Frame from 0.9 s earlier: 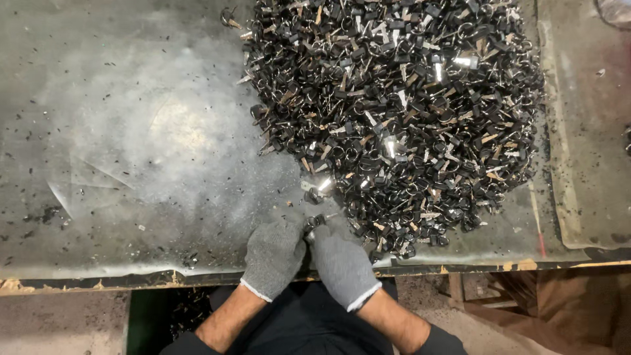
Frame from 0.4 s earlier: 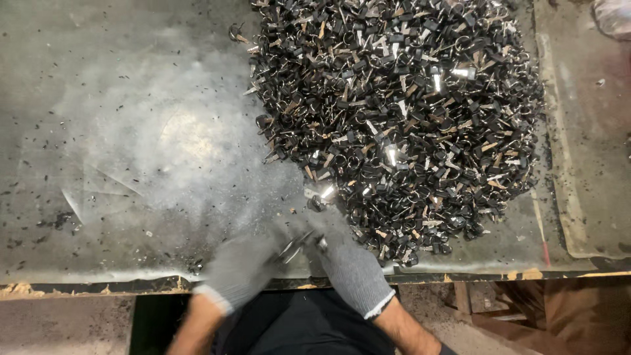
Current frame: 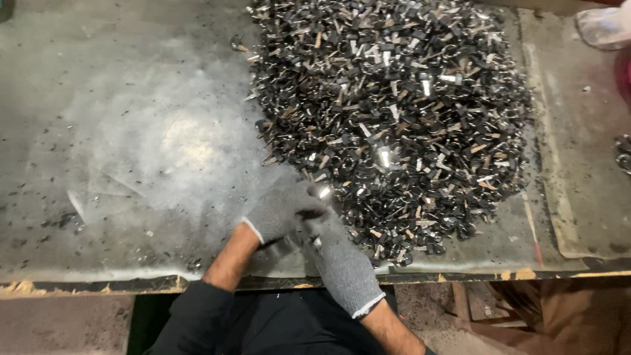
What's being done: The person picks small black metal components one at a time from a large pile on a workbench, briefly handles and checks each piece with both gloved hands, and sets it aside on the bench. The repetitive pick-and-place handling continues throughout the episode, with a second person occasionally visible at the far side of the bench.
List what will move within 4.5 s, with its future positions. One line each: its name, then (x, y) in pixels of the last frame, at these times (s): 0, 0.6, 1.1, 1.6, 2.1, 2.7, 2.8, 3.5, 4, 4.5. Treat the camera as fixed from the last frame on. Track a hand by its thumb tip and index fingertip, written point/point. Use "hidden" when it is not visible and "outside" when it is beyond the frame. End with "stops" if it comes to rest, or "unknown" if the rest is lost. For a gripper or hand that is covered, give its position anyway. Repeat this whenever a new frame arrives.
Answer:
black-headed keys on a ring: (311, 212) (307, 228) (315, 221) (313, 220) (316, 220) (314, 222) (313, 219) (309, 223) (307, 216) (313, 228)
left hand: (306, 224)/(326, 209) (305, 242)/(304, 233) (300, 238)/(305, 213) (304, 237)/(303, 220) (305, 239)/(312, 221) (302, 240)/(307, 224) (302, 239)/(306, 222) (303, 239)/(307, 224) (298, 239)/(302, 217) (301, 240)/(302, 230)
right hand: (311, 253)/(319, 225) (326, 256)/(329, 235) (323, 248)/(326, 227) (329, 243)/(325, 218) (324, 241)/(323, 217) (325, 241)/(326, 222) (325, 241)/(327, 215) (318, 235)/(311, 200) (316, 243)/(323, 227) (319, 249)/(325, 239)

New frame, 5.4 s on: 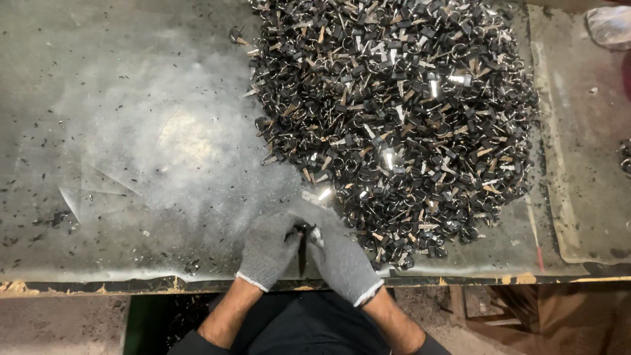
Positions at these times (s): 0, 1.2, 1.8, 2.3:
black-headed keys on a ring: (301, 229) (311, 216) stops
right hand: (311, 244)/(315, 224) (322, 236)/(323, 219) (318, 230)/(322, 215) (315, 238)/(317, 223)

